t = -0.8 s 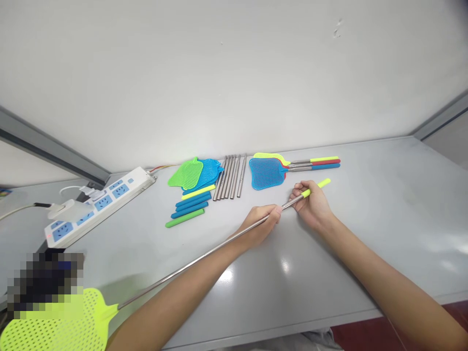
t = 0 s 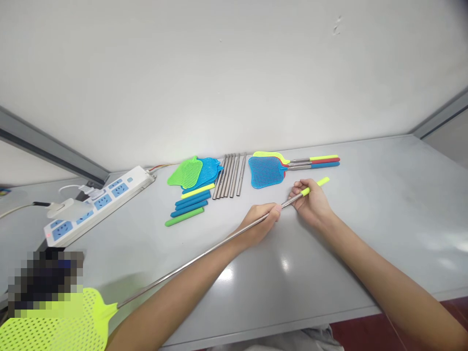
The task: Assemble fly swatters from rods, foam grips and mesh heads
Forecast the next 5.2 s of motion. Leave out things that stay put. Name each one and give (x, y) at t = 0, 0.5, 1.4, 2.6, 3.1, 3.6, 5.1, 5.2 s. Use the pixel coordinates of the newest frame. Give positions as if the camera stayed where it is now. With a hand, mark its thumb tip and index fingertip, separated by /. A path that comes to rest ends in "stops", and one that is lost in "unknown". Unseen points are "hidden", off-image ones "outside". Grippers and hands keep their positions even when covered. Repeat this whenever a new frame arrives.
neon yellow telescopic fly swatter: (177, 271) (177, 271) (169, 263) (165, 242) (165, 251) (169, 268) (169, 275) (169, 276)
left hand: (279, 206)/(277, 224) (279, 206)/(277, 224) (274, 203)/(275, 224) (268, 199)/(268, 224) (270, 201)/(271, 225) (275, 204)/(274, 226) (278, 207)/(275, 227) (279, 207)/(275, 228)
right hand: (299, 181)/(303, 184) (299, 181)/(303, 183) (296, 189)/(290, 179) (293, 192)/(286, 186) (294, 190)/(287, 185) (294, 188)/(296, 189) (293, 192)/(301, 193) (294, 192)/(301, 194)

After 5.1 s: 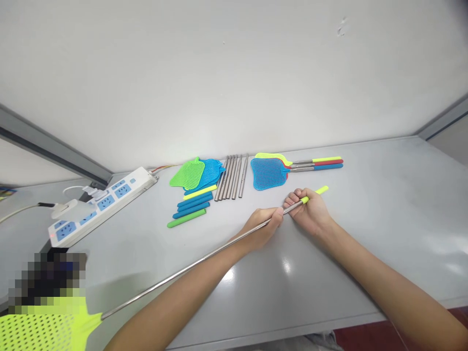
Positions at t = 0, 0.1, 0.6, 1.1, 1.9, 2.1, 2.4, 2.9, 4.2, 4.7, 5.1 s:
neon yellow telescopic fly swatter: (171, 277) (172, 278) (168, 272) (167, 263) (174, 286) (174, 273) (178, 255) (179, 253) (177, 262) (176, 266) (178, 272)
left hand: (281, 209)/(278, 230) (282, 209)/(277, 231) (283, 211)/(277, 237) (283, 210)/(275, 239) (284, 212)/(275, 235) (285, 211)/(274, 233) (278, 206)/(269, 231) (274, 206)/(266, 230) (281, 211)/(273, 237) stops
right hand: (296, 194)/(304, 195) (297, 194)/(304, 196) (298, 197)/(305, 201) (298, 201)/(303, 206) (297, 195)/(302, 197) (299, 194)/(305, 197) (305, 192)/(311, 193) (311, 188)/(319, 185) (315, 195)/(322, 198) (310, 199)/(318, 203) (302, 201)/(309, 201)

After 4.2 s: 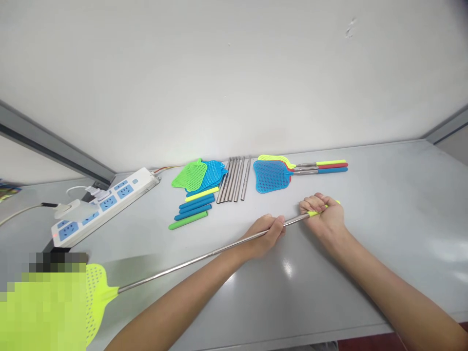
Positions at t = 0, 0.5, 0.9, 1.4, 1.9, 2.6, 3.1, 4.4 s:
neon yellow telescopic fly swatter: (178, 266) (177, 269) (179, 276) (181, 266) (181, 267) (183, 272) (183, 268) (183, 277)
left hand: (284, 216)/(275, 242) (286, 217)/(278, 243) (289, 218)/(278, 241) (289, 215)/(277, 239) (286, 213)/(280, 239) (288, 213)/(281, 236) stops
right hand: (319, 200)/(327, 203) (314, 204)/(322, 208) (306, 206)/(314, 206) (299, 207)/(306, 205) (292, 203)/(295, 200) (291, 199)/(295, 192) stops

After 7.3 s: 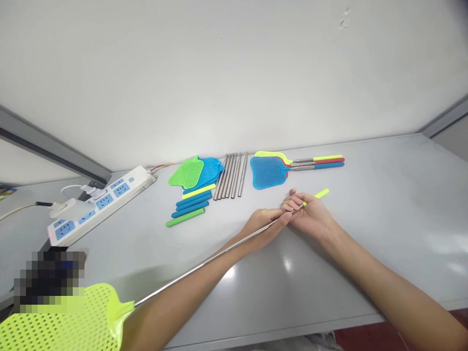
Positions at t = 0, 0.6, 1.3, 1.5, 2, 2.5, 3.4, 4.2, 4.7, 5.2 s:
neon yellow telescopic fly swatter: (181, 278) (182, 279) (181, 280) (181, 280) (194, 245) (188, 269) (187, 269) (190, 233) (208, 223) (228, 218)
left hand: (290, 214)/(280, 232) (291, 216)/(279, 232) (290, 216)/(279, 230) (290, 216)/(279, 230) (281, 208)/(276, 229) (284, 215)/(278, 239) (286, 216)/(277, 241) (280, 207)/(269, 228) (249, 199)/(259, 224) (265, 203)/(261, 228)
right hand: (291, 198)/(295, 190) (291, 198)/(295, 191) (290, 199)/(293, 192) (290, 198)/(293, 192) (303, 195)/(310, 191) (303, 197)/(311, 196) (299, 204)/(308, 205) (300, 202)/(311, 203) (310, 198)/(320, 198) (315, 196)/(324, 195)

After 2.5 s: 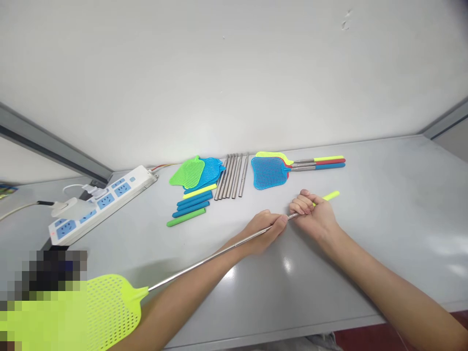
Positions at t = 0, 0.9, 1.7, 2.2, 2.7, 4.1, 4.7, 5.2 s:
neon yellow telescopic fly swatter: (189, 269) (188, 268) (191, 233) (210, 223) (229, 218) (219, 227) (216, 229) (214, 230)
left hand: (286, 215)/(279, 239) (287, 216)/(278, 241) (281, 208)/(270, 228) (251, 199)/(260, 224) (267, 203)/(262, 228) (272, 205)/(269, 230) stops
right hand: (304, 197)/(312, 197) (300, 204)/(309, 206) (301, 202)/(312, 203) (312, 198)/(321, 199) (316, 197)/(325, 196) (308, 202)/(317, 201) (305, 201)/(313, 199) (305, 202)/(313, 198)

